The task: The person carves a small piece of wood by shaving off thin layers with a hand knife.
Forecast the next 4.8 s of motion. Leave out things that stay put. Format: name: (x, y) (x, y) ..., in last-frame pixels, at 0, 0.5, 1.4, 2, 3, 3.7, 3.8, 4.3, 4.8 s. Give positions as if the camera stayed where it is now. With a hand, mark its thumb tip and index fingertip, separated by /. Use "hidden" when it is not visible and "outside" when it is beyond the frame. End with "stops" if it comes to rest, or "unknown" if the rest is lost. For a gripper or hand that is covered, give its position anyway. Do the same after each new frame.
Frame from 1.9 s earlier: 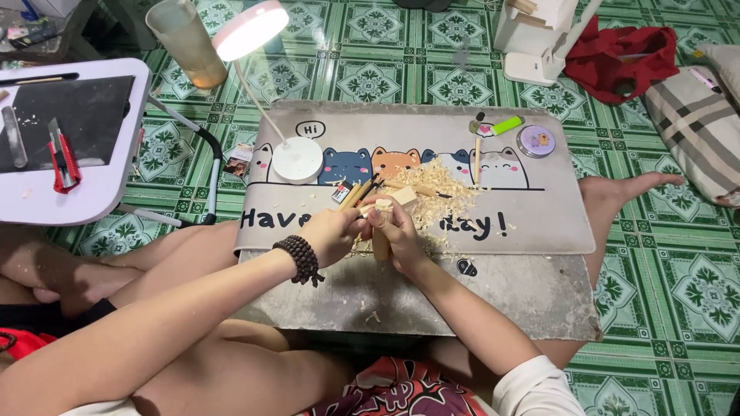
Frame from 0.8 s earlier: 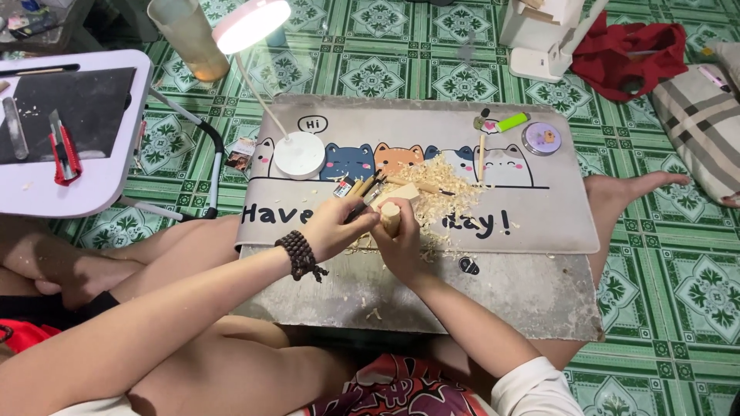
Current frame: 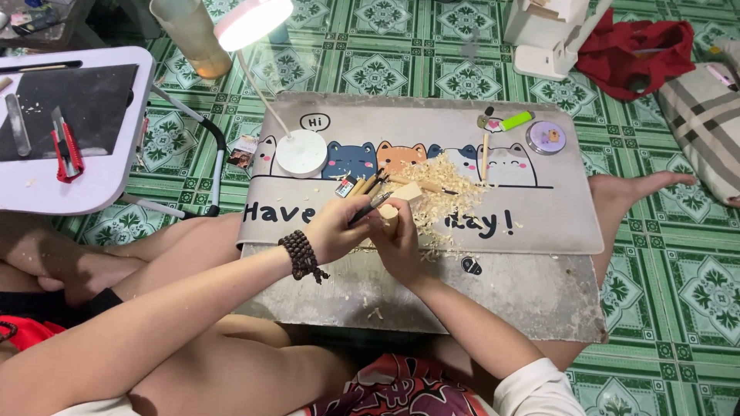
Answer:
small wooden carving piece: (388, 218) (395, 225) (387, 229) (382, 227) (387, 226) (384, 231) stops
dark-handled carving knife: (367, 209) (344, 195) (368, 208) (363, 211) (371, 215) (368, 217) (368, 215) (376, 218) (376, 215)
left hand: (376, 225)/(374, 224) (359, 207)/(357, 207) (371, 213)/(369, 215) (372, 221)/(373, 218) (370, 223)/(362, 222) (374, 224)/(369, 223) stops
right hand: (369, 222)/(378, 211) (386, 205)/(391, 198) (381, 203)/(377, 193) (374, 210)/(374, 199) (384, 204)/(385, 212) (377, 206)/(379, 205) (379, 206)/(380, 204) (388, 203)/(385, 230) (385, 206)/(384, 219)

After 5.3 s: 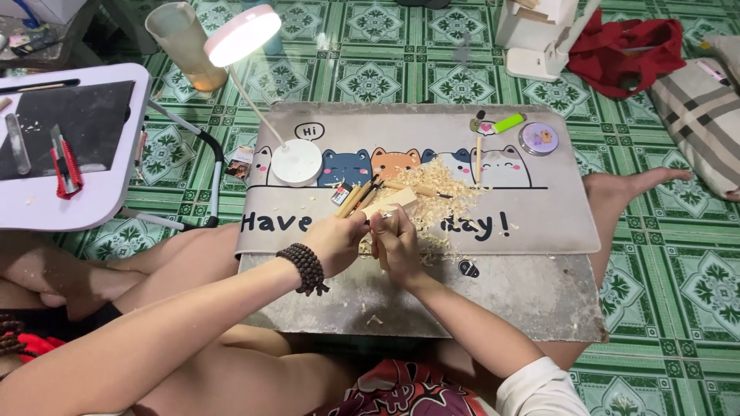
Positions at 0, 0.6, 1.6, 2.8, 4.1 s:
right hand: (374, 213)/(377, 224) (379, 210)/(379, 232) (375, 209)/(379, 244) (371, 215)/(375, 229) (367, 213)/(375, 231)

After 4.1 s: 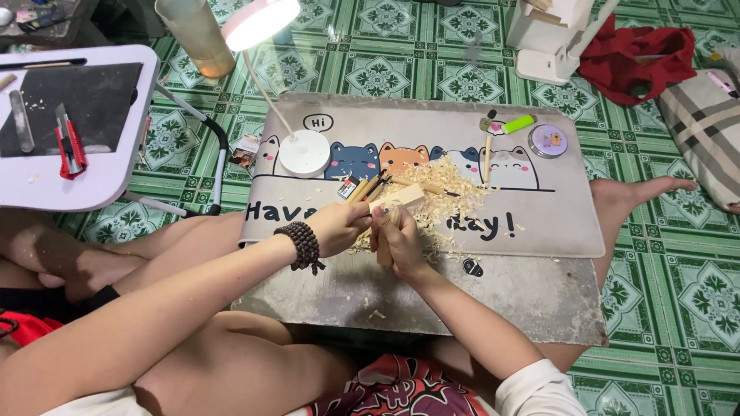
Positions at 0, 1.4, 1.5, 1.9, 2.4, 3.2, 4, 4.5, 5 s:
dark-handled carving knife: (369, 215) (367, 218) (367, 217) (362, 194) (370, 212) (369, 215) (368, 218) (366, 220) (368, 213)
left hand: (370, 220)/(370, 222) (374, 221)/(370, 227) (380, 218)/(375, 230) (361, 202)/(361, 220) (370, 219)/(361, 226) (369, 224)/(357, 231) (366, 227)/(354, 237) (361, 226)/(354, 228) (368, 221)/(362, 223)
right hand: (377, 204)/(383, 223) (376, 204)/(378, 222) (377, 202)/(377, 219) (399, 195)/(379, 222) (401, 196)/(378, 214) (373, 207)/(372, 210) (373, 208)/(373, 211) (375, 206)/(375, 215) (378, 204)/(379, 223)

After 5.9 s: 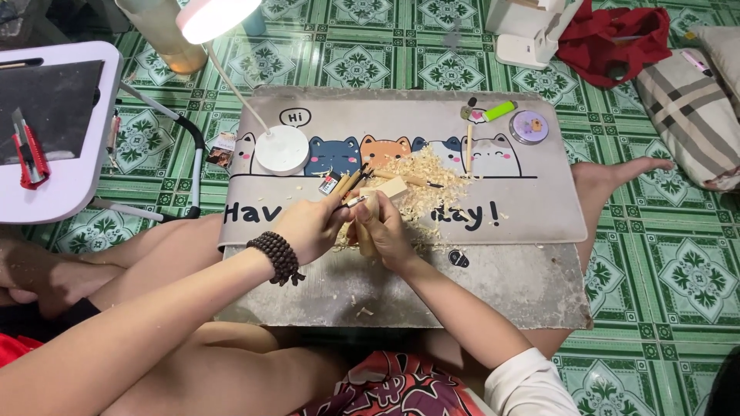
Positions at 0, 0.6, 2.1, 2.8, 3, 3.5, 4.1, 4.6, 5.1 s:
left hand: (350, 212)/(338, 218) (349, 220)/(338, 227) (355, 216)/(346, 230) (342, 221)/(340, 224) (337, 222)/(338, 221) (350, 215)/(340, 220) (349, 220)/(341, 229) (340, 220)/(339, 221) (352, 211)/(339, 212)
right hand: (356, 203)/(355, 193) (357, 200)/(359, 218) stops

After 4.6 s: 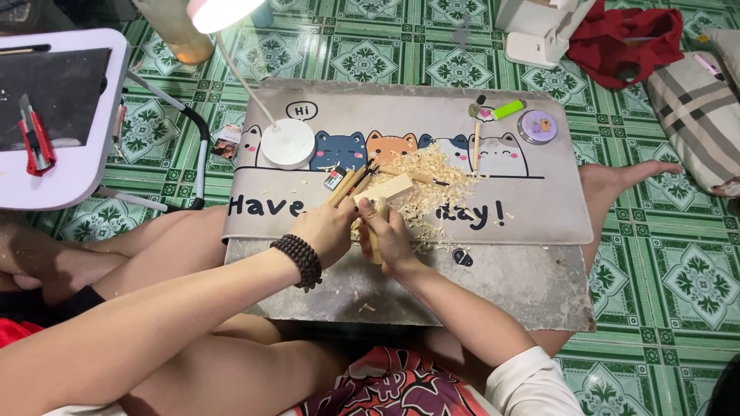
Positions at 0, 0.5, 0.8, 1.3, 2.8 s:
left hand: (342, 218)/(341, 219) (354, 210)/(341, 210) (354, 211)/(343, 215) (357, 217)/(346, 225) (341, 219)/(345, 213)
right hand: (363, 198)/(366, 218) (362, 192)/(366, 214) (362, 196)/(365, 199) (360, 199)/(361, 197) (360, 197)/(364, 218)

